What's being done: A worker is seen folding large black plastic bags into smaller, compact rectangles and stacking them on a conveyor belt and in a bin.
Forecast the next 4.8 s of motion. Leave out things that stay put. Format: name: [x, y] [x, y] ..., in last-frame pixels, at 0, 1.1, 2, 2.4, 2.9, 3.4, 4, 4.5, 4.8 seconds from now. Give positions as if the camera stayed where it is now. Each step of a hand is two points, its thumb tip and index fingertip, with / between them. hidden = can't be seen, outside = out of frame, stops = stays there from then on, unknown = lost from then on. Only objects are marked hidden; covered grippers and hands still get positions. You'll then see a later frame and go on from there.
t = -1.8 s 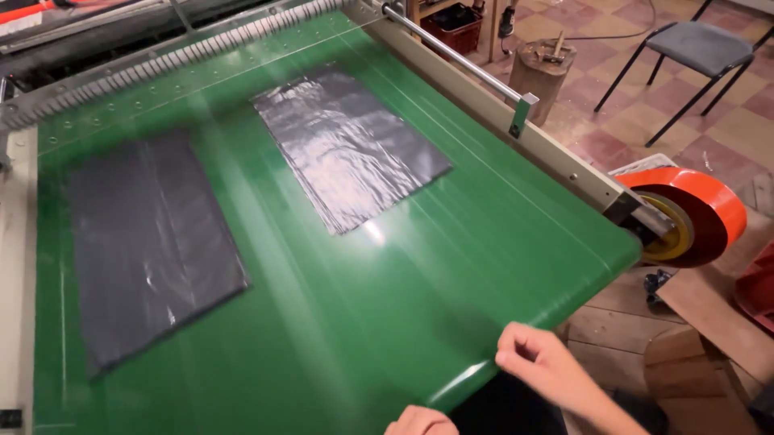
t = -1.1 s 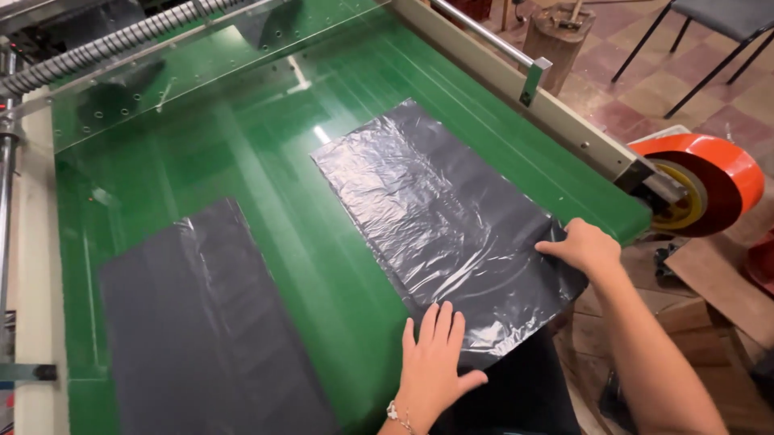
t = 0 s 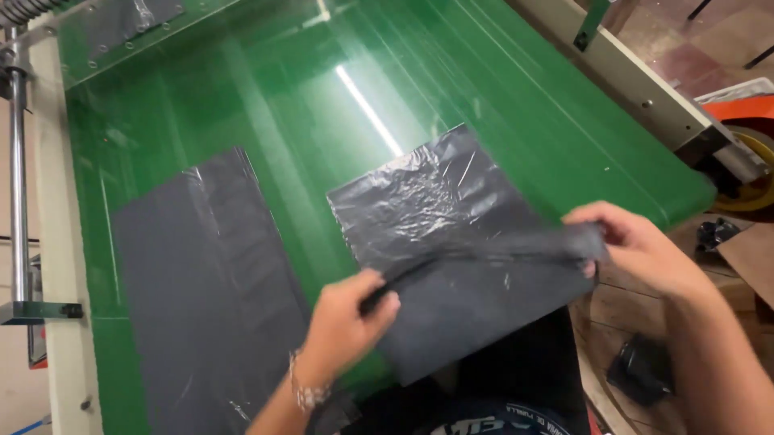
black plastic bag: [453, 248] [435, 230] [427, 200] [435, 206] [430, 211] [461, 217] [456, 210] stops
black plastic bag: [212, 302] [212, 302] [212, 302] [212, 302] [212, 302] [212, 302] [212, 302] [186, 337] [180, 349]
left hand: [395, 296]/[383, 300] [353, 204]/[334, 185] [367, 248]/[363, 255] [435, 210]/[427, 180] [385, 268]/[378, 246] [407, 208]/[423, 236] [405, 234]/[383, 214] outside/[260, 421] outside
right hand: [586, 245]/[567, 222] [453, 156]/[463, 138] [518, 208]/[503, 201] [401, 210]/[404, 177] [462, 208]/[457, 176] [465, 258]/[457, 267] [503, 248]/[511, 228] [360, 407]/[297, 395] [313, 419]/[278, 402]

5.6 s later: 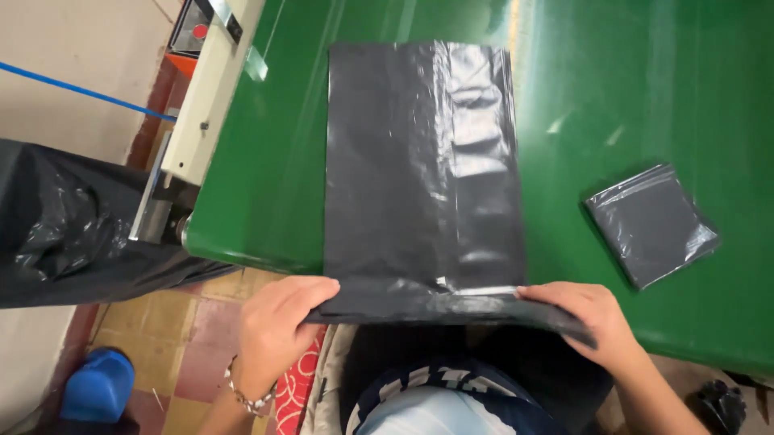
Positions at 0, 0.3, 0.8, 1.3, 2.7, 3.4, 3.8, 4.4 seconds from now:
black plastic bag: [653, 225] [653, 225] [653, 225] [653, 225] [653, 225] [653, 225] [653, 225] [717, 335]
black plastic bag: [423, 193] [437, 169] [429, 152] [427, 144] [482, 194] [473, 187] [617, 221] [735, 337]
left hand: [305, 297]/[333, 287] [339, 133]/[342, 120] [351, 82]/[340, 67] [445, 182]/[446, 141] [438, 265]/[417, 260] [457, 169]/[439, 159] [593, 196]/[581, 176] [726, 308]/[719, 274]
right hand: [541, 320]/[523, 292] [543, 153]/[552, 161] [503, 86]/[512, 77] [483, 79]/[491, 67] [443, 266]/[437, 251] [499, 219]/[489, 207] [623, 241]/[690, 226] [726, 365]/outside

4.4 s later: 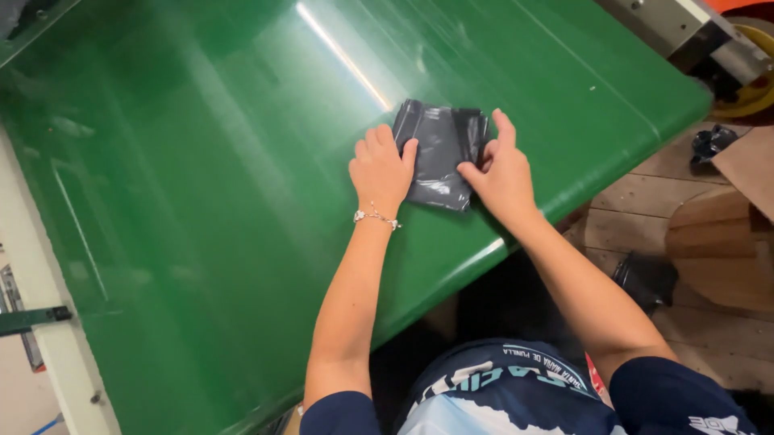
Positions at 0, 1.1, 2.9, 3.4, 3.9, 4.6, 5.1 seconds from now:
black plastic bag: [445, 151] [748, 137] hidden hidden hidden hidden hidden
black plastic bag: [438, 157] [744, 127] hidden hidden hidden hidden hidden
left hand: [419, 143]/[386, 139] [434, 364]/[437, 357] [395, 344]/[388, 334] [320, 339]/[315, 333] [320, 345]/[318, 344] [339, 359]/[340, 361] [356, 374]/[360, 378]
right hand: [463, 169]/[499, 114] [773, 130]/outside unknown

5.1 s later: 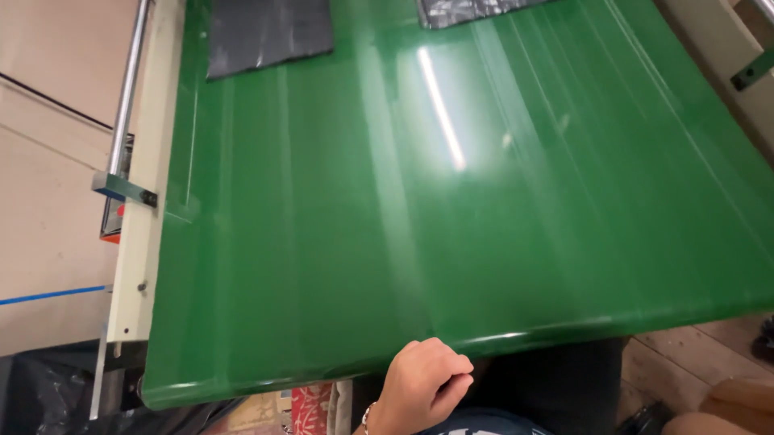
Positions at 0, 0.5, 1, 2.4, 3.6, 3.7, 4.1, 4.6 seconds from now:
black plastic bag: [478, 7] [478, 7] [560, 166] [555, 174] [545, 227] [542, 221] [537, 217] [534, 216]
left hand: [464, 370]/[464, 376] [505, 381]/[500, 378] [536, 350]/[544, 327] [510, 314]/[523, 324] [474, 160]/[465, 161] [472, 160]/[461, 163] [457, 164]/[448, 169] [487, 178]/[481, 159]

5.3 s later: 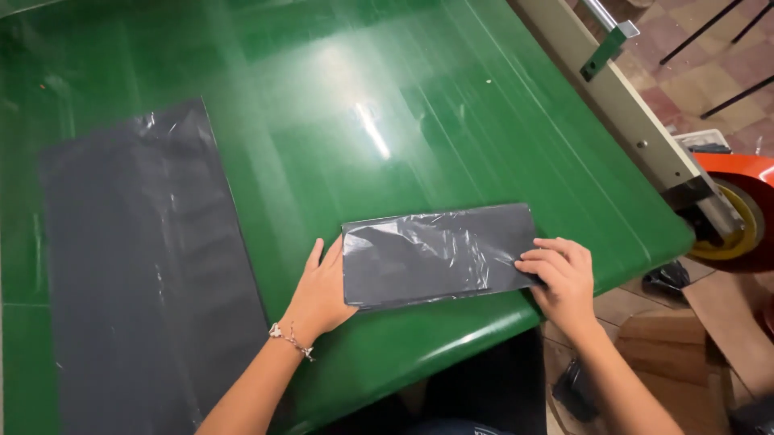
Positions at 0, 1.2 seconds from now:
black plastic bag: [438, 256] [452, 263]
left hand: [365, 293]/[366, 249] [382, 314]/[374, 328]
right hand: [525, 268]/[519, 265] [428, 329]/[417, 280]

